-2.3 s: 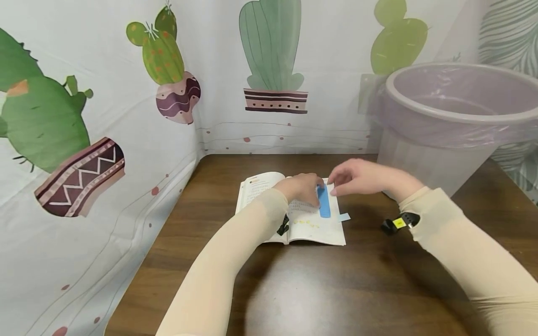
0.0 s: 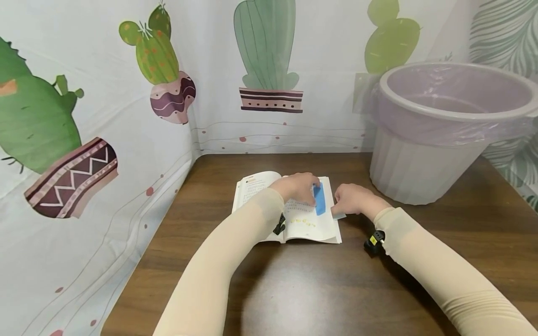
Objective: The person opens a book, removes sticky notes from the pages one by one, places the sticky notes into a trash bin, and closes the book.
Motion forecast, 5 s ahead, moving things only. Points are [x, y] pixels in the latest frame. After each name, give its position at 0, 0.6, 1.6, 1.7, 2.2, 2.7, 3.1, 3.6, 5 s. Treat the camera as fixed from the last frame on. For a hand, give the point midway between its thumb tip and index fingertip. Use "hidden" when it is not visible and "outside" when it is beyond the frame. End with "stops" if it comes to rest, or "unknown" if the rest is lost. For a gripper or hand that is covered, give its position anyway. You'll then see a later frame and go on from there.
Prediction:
left hand: [312, 194] [309, 204] [256, 218] [248, 220] [230, 226] [229, 227] [229, 227] [226, 226] [248, 217]
right hand: [331, 210] [332, 210] [330, 213] [329, 214] [325, 210] [302, 204] [286, 199] [271, 200] [288, 214]

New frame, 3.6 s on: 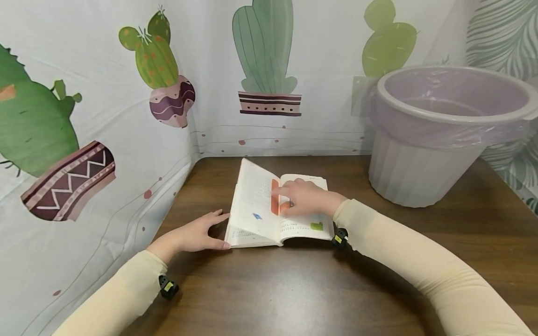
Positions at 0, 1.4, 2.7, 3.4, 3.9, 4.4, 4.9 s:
light blue sticky note: [336, 216] [336, 216] [336, 216] [330, 219] [322, 226] [321, 226] [322, 232]
left hand: [225, 228] [248, 219] [309, 207] [309, 210] stops
right hand: [271, 202] [288, 215] [327, 220] [327, 220] [325, 223] [326, 224] [325, 234]

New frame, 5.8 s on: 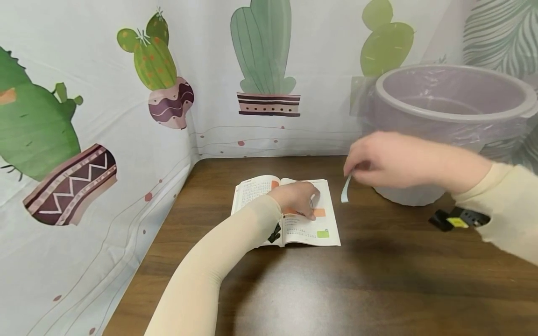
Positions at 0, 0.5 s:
light blue sticky note: [346, 189] [370, 88]
right hand: [344, 176] [367, 76]

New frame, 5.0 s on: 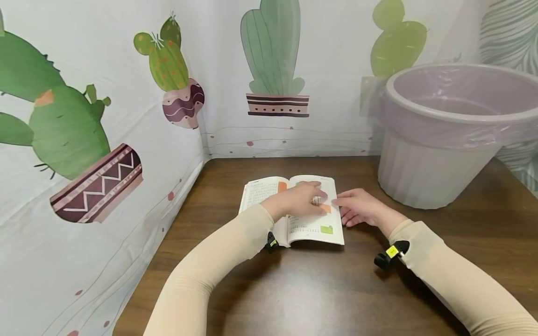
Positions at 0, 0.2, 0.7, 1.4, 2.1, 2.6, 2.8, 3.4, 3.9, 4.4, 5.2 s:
purple paperback book: [290, 212] [292, 212] [301, 212] [312, 209] [294, 209] [289, 212] [290, 213] [300, 208] [302, 207] [304, 206] [314, 204]
left hand: [320, 203] [321, 202] [320, 205] [278, 209] [259, 216] [258, 216] unknown
right hand: [327, 200] [328, 199] [338, 199] [346, 184] [290, 171] [262, 198] [262, 203] [269, 201] [283, 192] [328, 195] [324, 198]

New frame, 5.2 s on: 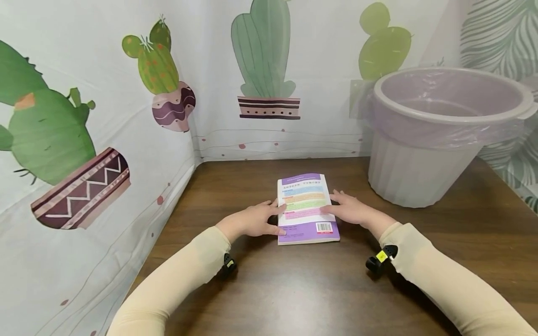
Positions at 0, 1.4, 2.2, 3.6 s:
purple paperback book: [306, 207] [329, 198] [335, 194] [302, 208]
left hand: [281, 218] [278, 205] [250, 187] [261, 206]
right hand: [316, 201] [335, 178] [310, 180] [271, 204]

